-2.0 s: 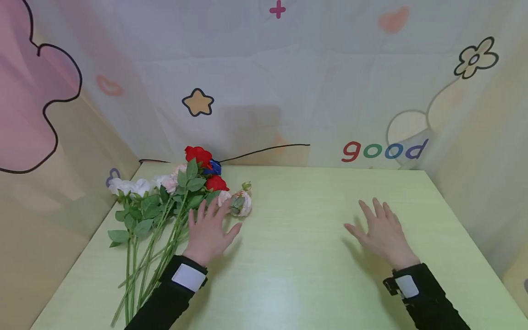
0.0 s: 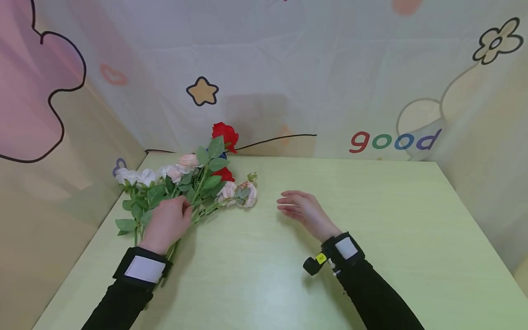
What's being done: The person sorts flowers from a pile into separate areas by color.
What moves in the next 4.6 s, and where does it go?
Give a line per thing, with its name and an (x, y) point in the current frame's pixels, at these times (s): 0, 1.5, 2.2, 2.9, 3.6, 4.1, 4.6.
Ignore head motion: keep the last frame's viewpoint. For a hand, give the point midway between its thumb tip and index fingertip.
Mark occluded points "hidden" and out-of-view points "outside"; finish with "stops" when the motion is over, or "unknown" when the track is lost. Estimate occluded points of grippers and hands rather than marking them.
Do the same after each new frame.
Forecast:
red rose: (205, 174) (290, 172) (312, 173) (374, 183) (377, 193) (386, 197) (413, 206)
left hand: (199, 206) (296, 198) (293, 193) (294, 187) (300, 188) (298, 188) (291, 189)
right hand: (287, 193) (290, 214) (312, 210) (371, 219) (383, 225) (391, 229) (404, 220)

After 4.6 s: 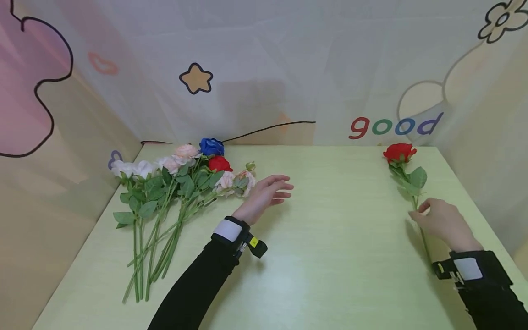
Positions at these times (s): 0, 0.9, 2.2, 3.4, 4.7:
red rose: (198, 187) (198, 187) (193, 187) (251, 173) (282, 176)
left hand: (290, 179) (220, 201) (191, 202) (259, 186) (288, 186)
right hand: (404, 207) (301, 165) (273, 179) (294, 193) (291, 217)

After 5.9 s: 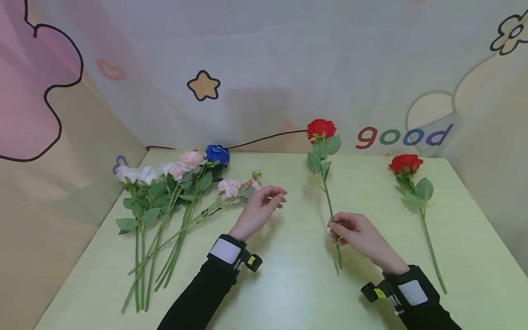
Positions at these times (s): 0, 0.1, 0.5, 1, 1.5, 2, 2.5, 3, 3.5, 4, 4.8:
red rose: (422, 208) (422, 208) (422, 208) (422, 208) (422, 208) (422, 208) (423, 204) (418, 198) (421, 199) (429, 199) (429, 199)
red rose: (325, 184) (331, 184) (364, 185) (382, 188) (398, 199) (397, 205) (397, 204) (398, 203) (401, 202) stops
left hand: (287, 192) (285, 192) (280, 194) (279, 195) (284, 196) (284, 196) (282, 197) (283, 197) (279, 198) (269, 198) (237, 202)
right hand: (328, 223) (334, 222) (369, 224) (394, 224) (409, 236) (407, 234) (410, 212) (408, 210) unknown

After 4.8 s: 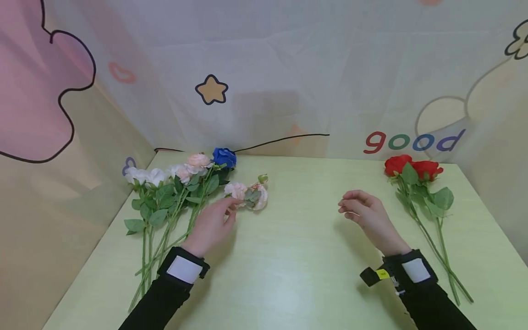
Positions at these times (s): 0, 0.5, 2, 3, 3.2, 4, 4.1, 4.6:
pale pink flower sprig: (233, 203) (233, 203) (217, 212) (246, 199) (257, 197) (287, 191) (288, 193) (285, 196)
left hand: (243, 205) (207, 208) (203, 224) (240, 205) (254, 203) (290, 207) stops
right hand: (341, 196) (308, 197) (292, 206) (299, 204) (304, 202) (307, 212) (305, 216) (294, 234)

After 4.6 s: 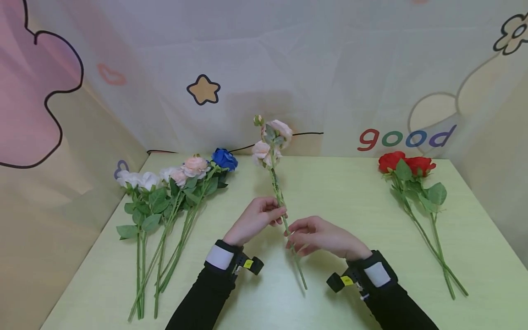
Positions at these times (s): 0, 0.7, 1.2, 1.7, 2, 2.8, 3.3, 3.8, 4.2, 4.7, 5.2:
pale pink flower sprig: (280, 196) (287, 201) (289, 205) (296, 210) (315, 215) (347, 210) stops
left hand: (289, 209) (293, 213) (294, 213) (292, 202) (289, 199) (288, 199) (286, 198) (286, 199) (287, 199) (287, 200) (283, 198)
right hand: (290, 233) (291, 243) (295, 244) (302, 243) (318, 247) (345, 237) (343, 222) (342, 226) (343, 228) (345, 229) (346, 219)

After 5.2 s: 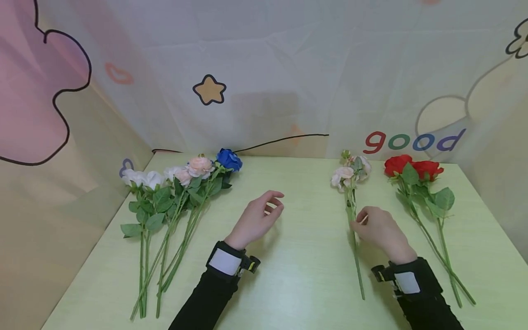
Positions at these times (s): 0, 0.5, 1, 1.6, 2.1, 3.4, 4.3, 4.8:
blue rose: (208, 193) (208, 193) (208, 193) (208, 193) (208, 195) (217, 197) (252, 181) (276, 186)
left hand: (287, 199) (275, 197) (253, 200) (202, 214) (200, 221) (212, 219) (254, 201) (280, 203)
right hand: (351, 222) (325, 207) (295, 199) (265, 201) (253, 204) (263, 202) (297, 204) (313, 199)

